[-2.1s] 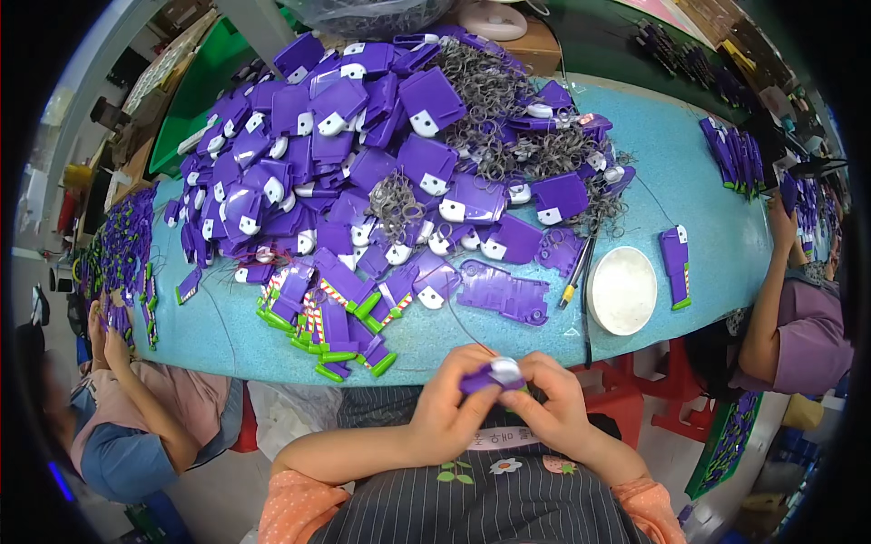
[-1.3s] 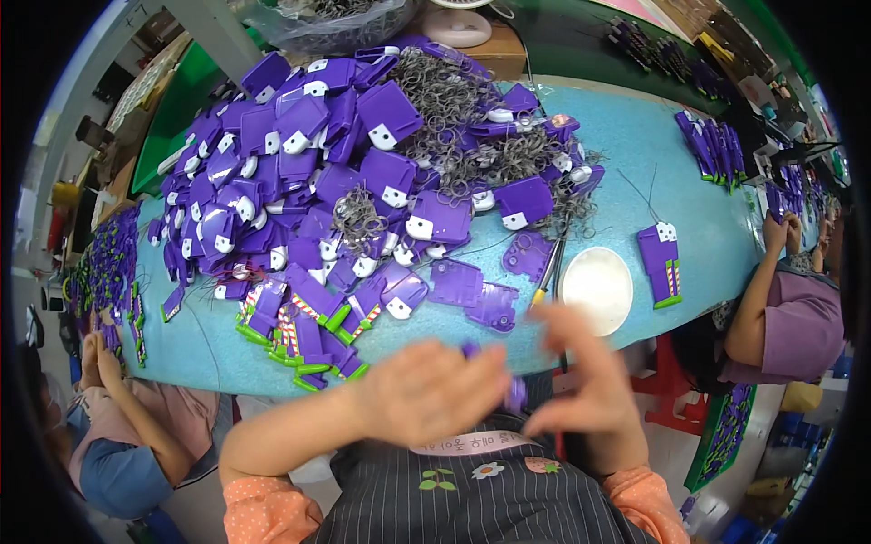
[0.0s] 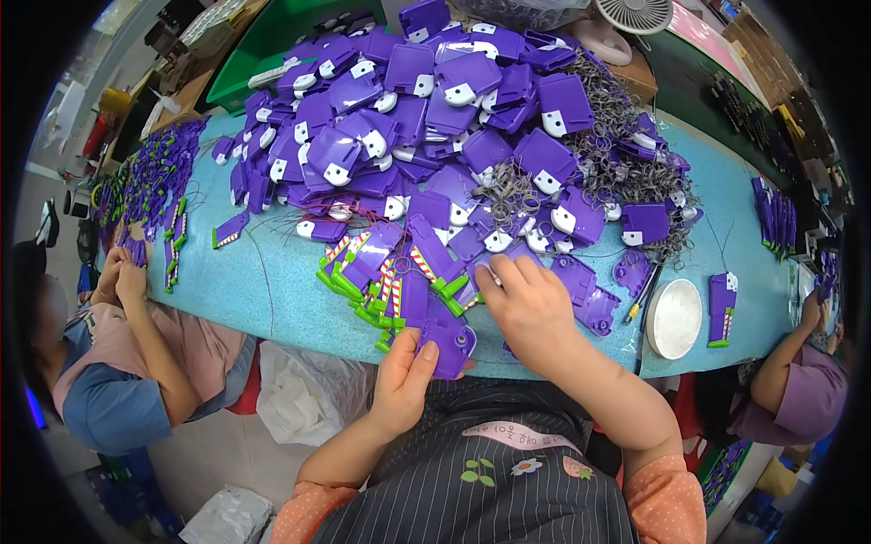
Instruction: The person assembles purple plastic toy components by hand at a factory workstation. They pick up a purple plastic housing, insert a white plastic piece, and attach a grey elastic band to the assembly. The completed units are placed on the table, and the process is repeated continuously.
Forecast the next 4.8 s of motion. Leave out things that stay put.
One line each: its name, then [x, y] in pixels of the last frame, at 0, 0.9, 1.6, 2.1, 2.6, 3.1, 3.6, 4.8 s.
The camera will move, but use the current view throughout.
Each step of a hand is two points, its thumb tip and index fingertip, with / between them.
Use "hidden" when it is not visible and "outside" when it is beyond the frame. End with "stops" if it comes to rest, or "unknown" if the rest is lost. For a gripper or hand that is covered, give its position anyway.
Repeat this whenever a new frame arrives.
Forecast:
purple housing base half: [446, 347] [533, 397] [508, 374] [525, 391] [495, 370] [450, 363] [352, 386] [577, 384]
purple wing with striped green tip: [471, 284] hidden [514, 415] [498, 415] [482, 414] [465, 413] [402, 417] [587, 426]
purple housing cover with white corner: [519, 258] [532, 279] stops
left hand: [432, 344]/[448, 330] [527, 410]/[529, 396] [501, 398]/[516, 368] [517, 408]/[529, 373] [492, 388]/[491, 356] [452, 389]/[453, 348] [360, 405]/[355, 362] [568, 404]/[586, 375]
right hand: [506, 307]/[489, 273] [578, 306]/[557, 291] [549, 377]/[557, 368] [549, 375]/[553, 364] [517, 380]/[515, 350] [468, 372]/[460, 360] [407, 279]/[405, 269] [686, 380]/[687, 382]

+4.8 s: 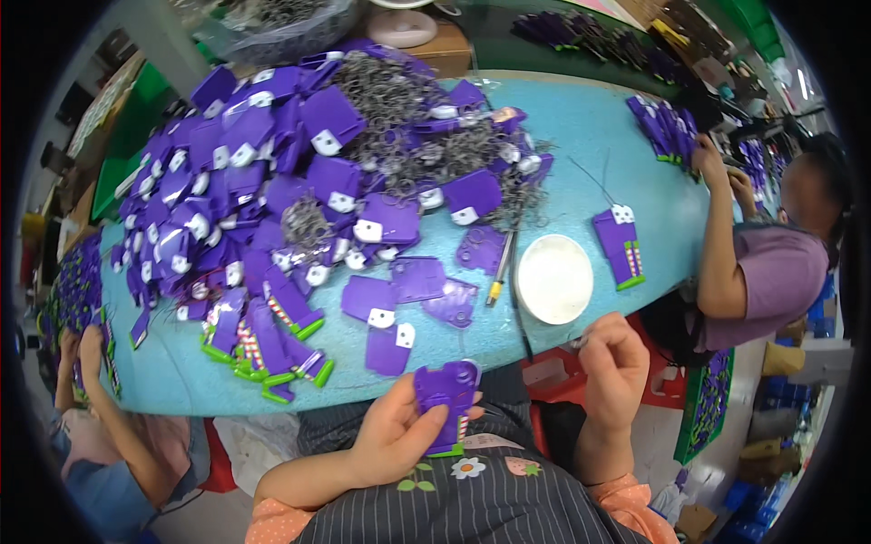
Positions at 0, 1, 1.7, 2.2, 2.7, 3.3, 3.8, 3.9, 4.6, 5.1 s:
purple housing base half: [446, 388] [383, 437] [418, 420] [427, 418] [429, 409] [387, 386] [579, 321] [648, 232] hidden hidden
purple housing cover with white corner: [389, 348] [389, 348] [425, 411] [431, 412] [433, 401] [388, 378] [583, 316] [651, 226] [634, 231] [634, 231]
purple wing with striped green tip: [446, 434] [413, 467] [433, 459] [432, 455] [447, 425] [431, 401] [569, 348] [639, 272] [642, 263] [642, 263]
purple housing base half: hidden hidden hidden hidden hidden hidden hidden hidden [413, 375] [327, 383]
purple housing cover with white corner: [369, 301] [369, 301] [369, 301] [369, 301] [369, 301] [369, 301] [369, 301] [357, 293] [416, 370] [391, 345]
small grey spring: [578, 343] [395, 431] hidden hidden hidden hidden hidden hidden hidden hidden
left hand: [441, 410]/[456, 375] [385, 459]/[398, 426] [429, 446]/[433, 408] [423, 435]/[426, 409] [431, 415]/[436, 400] [386, 394]/[389, 371] [393, 365]/[360, 311] [369, 332]/[345, 288] [413, 429]/[405, 370] [311, 396]/[319, 369]
right hand: [584, 346]/[587, 347] [414, 347]/[427, 326] [436, 410]/[423, 387] [445, 409]/[444, 379] [442, 419]/[454, 393] [435, 419]/[435, 410] [581, 334]/[595, 310] [649, 251]/[660, 239] [421, 403]/[418, 335] [397, 371]/[394, 306]

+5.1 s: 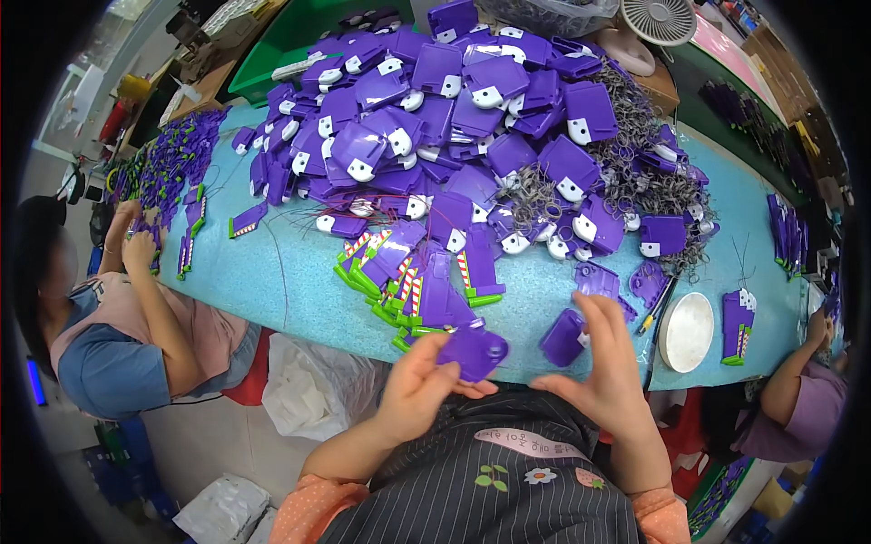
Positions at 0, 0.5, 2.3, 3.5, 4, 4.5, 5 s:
purple housing base half: [472, 351] [473, 318] [548, 383] [556, 340] [545, 374] [556, 360] [579, 386]
purple housing cover with white corner: [565, 337] [589, 332] stops
purple wing with striped green tip: [479, 267] [608, 310] [552, 422] hidden [560, 432] [566, 416] [591, 425]
left hand: [453, 359]/[466, 334] [458, 322]/[476, 305] [543, 400]/[553, 375] [548, 357]/[550, 336] [543, 391]/[551, 365] [554, 375]/[568, 349] [572, 400]/[583, 377]
right hand: [549, 363]/[579, 302] [602, 329]/[615, 313] [579, 370]/[589, 369] [570, 346]/[568, 330] [568, 386]/[565, 366] [647, 284]/[654, 286] [607, 404]/[612, 401]

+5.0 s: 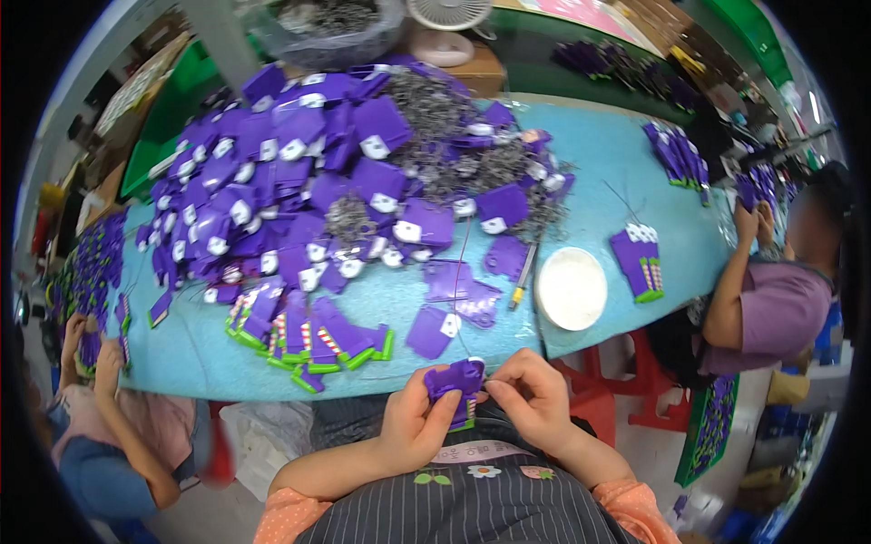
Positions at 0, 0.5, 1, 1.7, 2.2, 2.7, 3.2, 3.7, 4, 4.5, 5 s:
purple housing base half: [455, 379] [466, 373] [462, 377] [413, 412] [434, 408] [439, 405] [443, 413] [431, 382] [434, 391] [475, 390] [648, 250]
purple housing cover with white corner: [433, 332] [433, 332] [433, 332] [428, 331] [452, 402] [440, 396] [443, 405] [430, 375] [431, 384] [477, 380] [649, 242]
purple wing with striped green tip: [461, 413] [464, 421] [463, 425] [430, 451] [444, 457] [443, 452] [446, 440] [465, 404] [463, 407] [573, 330] [644, 265]
small grey spring: [483, 392] [597, 317] [486, 370] [426, 405] hidden hidden hidden hidden hidden hidden hidden
left hand: [451, 394]/[458, 370] [463, 396]/[477, 367] [458, 404]/[472, 370] [417, 436]/[432, 405] [441, 438]/[448, 392] [447, 420]/[449, 399] [441, 425]/[442, 403] [432, 390]/[434, 373] [434, 397]/[436, 382] [475, 399]/[457, 359] [426, 251]/[424, 231]
right hand: [496, 387]/[499, 383] [610, 332]/[611, 332] [502, 383]/[501, 377] [443, 359]/[452, 332] [474, 399]/[464, 376] [457, 401]/[452, 368] [460, 410]/[470, 396] [471, 415]/[477, 393] [467, 422]/[470, 413] [493, 396]/[498, 373] [635, 255]/[651, 243]

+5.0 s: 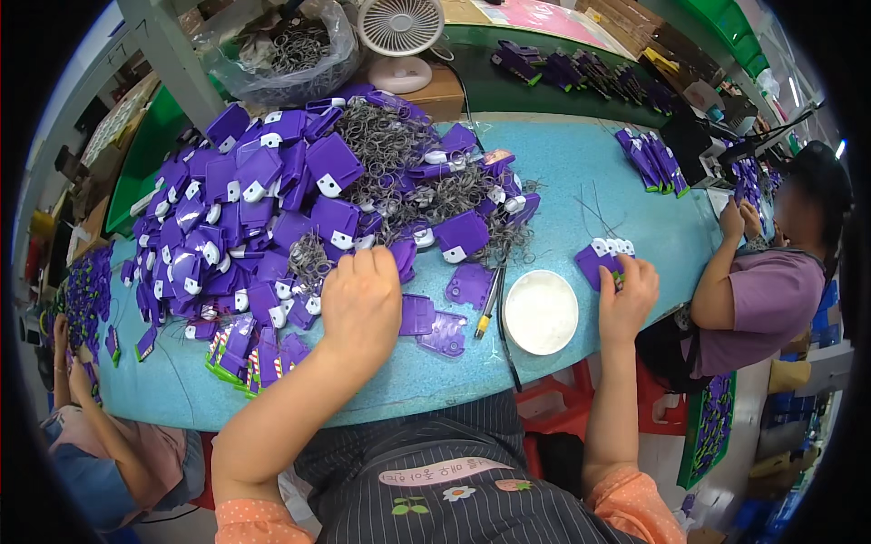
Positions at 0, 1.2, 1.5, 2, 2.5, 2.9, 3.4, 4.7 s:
purple housing base half: hidden [350, 403] [280, 363] [287, 356] [340, 407] [387, 429] [384, 435] [360, 415]
purple housing cover with white corner: [400, 257] [394, 396] [409, 347] stops
purple wing with striped green tip: [309, 366] [309, 366] [316, 359] [363, 388] [353, 457] [386, 474] [390, 471] [379, 454]
left hand: [388, 283]/[384, 263] [334, 414]/[329, 389] [270, 368]/[282, 355] [285, 360]/[298, 346] [341, 417]/[356, 401] [385, 440]/[400, 423] [391, 450]/[393, 424] [367, 436]/[367, 405]
right hand: [609, 270]/[624, 257] [394, 419]/[389, 362] [350, 396]/[329, 360] [413, 401]/[389, 381] [424, 396]/[405, 371] [394, 416]/[383, 401] [409, 425]/[408, 419] [377, 425]/[372, 414]

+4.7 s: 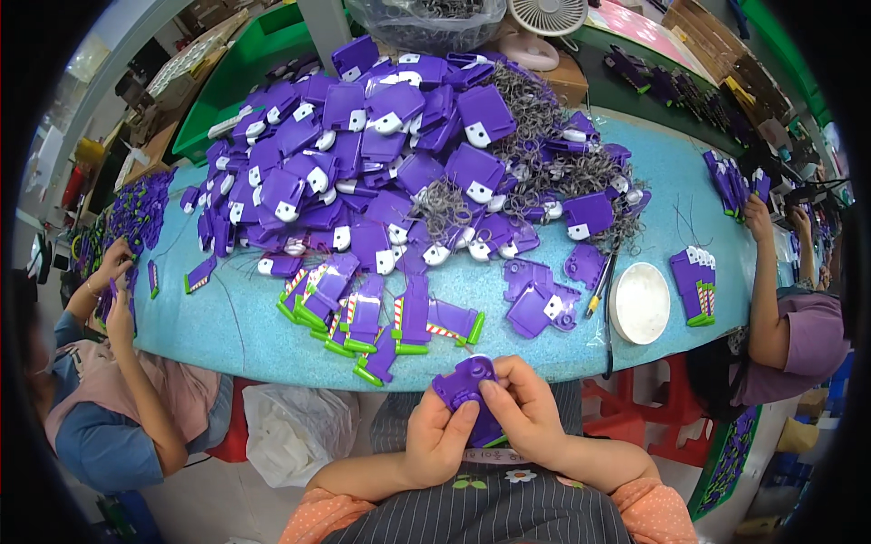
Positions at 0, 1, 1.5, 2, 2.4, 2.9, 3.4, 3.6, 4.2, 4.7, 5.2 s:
purple housing base half: [464, 382] [451, 357] [422, 392] [435, 411] [450, 392] [462, 393] [464, 386] [460, 377] [477, 363] [521, 316] [517, 314]
purple wing with striped green tip: [487, 426] [472, 416] [433, 439] [447, 462] [461, 441] [470, 441] [480, 433] [477, 425] [496, 412] [532, 376] [523, 360]
tangled clump of grey springs: [442, 208] [442, 208] [442, 208] [466, 170] hidden hidden hidden hidden hidden hidden hidden
small grey spring: hidden hidden hidden hidden hidden hidden hidden hidden [584, 280] [565, 326] [538, 299]
left hand: [469, 405]/[474, 372] [455, 374]/[467, 344] [424, 410]/[441, 382] [437, 432]/[449, 401] [452, 411]/[462, 384] [461, 412]/[473, 383] [467, 407]/[477, 380] [463, 398]/[473, 370] [481, 384]/[490, 352] [523, 330]/[536, 311] [519, 333]/[530, 302]
right hand: [483, 394]/[476, 382] [551, 307]/[554, 327] [490, 225]/[501, 223] [463, 181]/[470, 154] [503, 195]/[509, 159] [498, 262]/[503, 243] [589, 300]/[590, 290] [566, 309]/[570, 296] [591, 286]/[589, 288] [582, 320]/[570, 325] [598, 327]/[597, 317]

